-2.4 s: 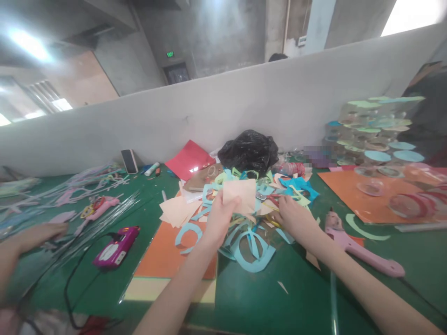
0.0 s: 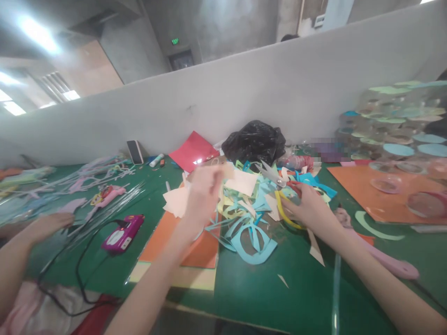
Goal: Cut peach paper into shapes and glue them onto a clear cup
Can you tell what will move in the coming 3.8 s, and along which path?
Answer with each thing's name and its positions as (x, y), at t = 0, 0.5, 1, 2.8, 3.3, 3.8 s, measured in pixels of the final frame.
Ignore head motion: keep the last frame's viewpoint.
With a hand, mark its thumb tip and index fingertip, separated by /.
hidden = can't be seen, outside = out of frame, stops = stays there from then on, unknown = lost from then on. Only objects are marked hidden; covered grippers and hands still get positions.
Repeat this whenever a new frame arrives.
peach paper square: (240, 181) (240, 181) (250, 185) (235, 183) (230, 179) (233, 182)
scissors with red and yellow handles: (282, 189) (284, 192) (293, 202) hidden (278, 203) (276, 206)
left hand: (218, 175)/(222, 171) (208, 188)/(210, 184) (243, 187)/(238, 173) (232, 176)/(231, 173) (228, 173)/(227, 165) (235, 176)/(234, 169)
right hand: (282, 198)/(289, 187) (280, 198)/(291, 197) (275, 204)/(290, 209) unknown

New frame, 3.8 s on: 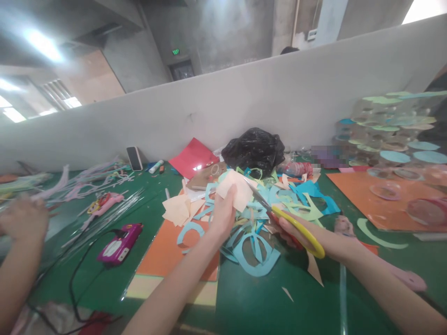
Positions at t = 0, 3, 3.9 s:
left hand: (236, 183)/(235, 177) (249, 193)/(245, 184) (247, 191)/(241, 180)
right hand: (276, 218)/(282, 232) (270, 209)/(278, 226) (274, 212)/(284, 231)

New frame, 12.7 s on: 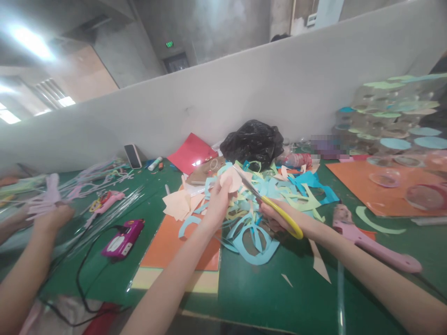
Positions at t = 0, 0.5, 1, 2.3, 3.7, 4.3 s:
peach paper square: (231, 180) (236, 179) (236, 181) (236, 182) (234, 191) (226, 188)
left hand: (232, 177)/(234, 174) (240, 180)/(240, 179) (241, 187)/(240, 185) (234, 182)/(234, 180) (235, 184)/(230, 174) (229, 181)/(231, 185)

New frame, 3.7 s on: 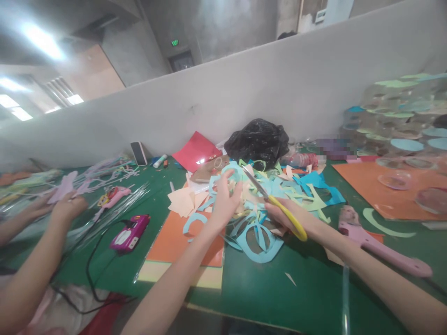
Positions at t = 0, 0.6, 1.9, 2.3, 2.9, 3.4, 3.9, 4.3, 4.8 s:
peach paper square: (238, 189) (230, 186) (237, 188) (236, 187) (235, 189) (225, 174) (226, 178) (228, 177) (227, 171)
scissors with red and yellow handles: (273, 202) (266, 202) (269, 196) (268, 196) (267, 198) (268, 194) (273, 189) (273, 189) (286, 185)
left hand: (240, 183)/(235, 172) (234, 179)/(235, 183) (243, 187)/(246, 182) (242, 185)/(245, 186) (241, 181)/(242, 188) (223, 171)/(225, 182) (231, 174)/(227, 170) (226, 174)/(230, 177) (223, 162)/(225, 170)
right hand: (259, 204)/(270, 215) (259, 216)/(271, 200) (273, 201)/(282, 194) (281, 197)/(280, 195) (270, 205)/(278, 196) (272, 200)/(282, 191) (276, 197)/(286, 188) (278, 194)/(287, 189) (290, 191)/(299, 185)

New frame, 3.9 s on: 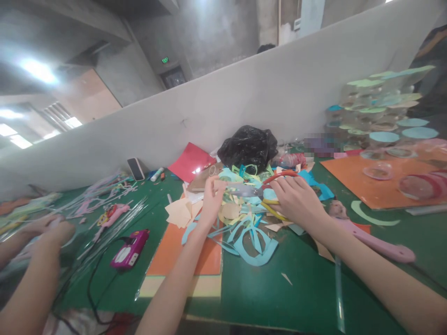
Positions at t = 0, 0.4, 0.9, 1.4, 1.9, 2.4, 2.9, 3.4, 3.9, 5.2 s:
peach paper square: (221, 185) (222, 184) (222, 179) (235, 175) (231, 176) stops
scissors with red and yellow handles: (264, 193) (264, 193) (277, 187) (276, 191) (273, 199) (271, 199) (265, 198) (269, 198) stops
left hand: (223, 182)/(220, 178) (218, 182)/(223, 185) (215, 171)/(218, 178) (240, 168)/(240, 175) (182, 198)/(180, 197) (192, 210)/(190, 203) (195, 212)/(194, 207) (191, 212)/(197, 207) (219, 220)/(229, 217) (291, 237)/(303, 235)
right hand: (268, 199)/(277, 190) (270, 197)/(277, 191) (281, 193)/(289, 186) (279, 199)/(283, 190) (278, 206)/(285, 198) (277, 207)/(284, 199) (268, 202)/(268, 201) (243, 211)/(248, 209) (266, 208)/(271, 218) (297, 288)/(295, 286)

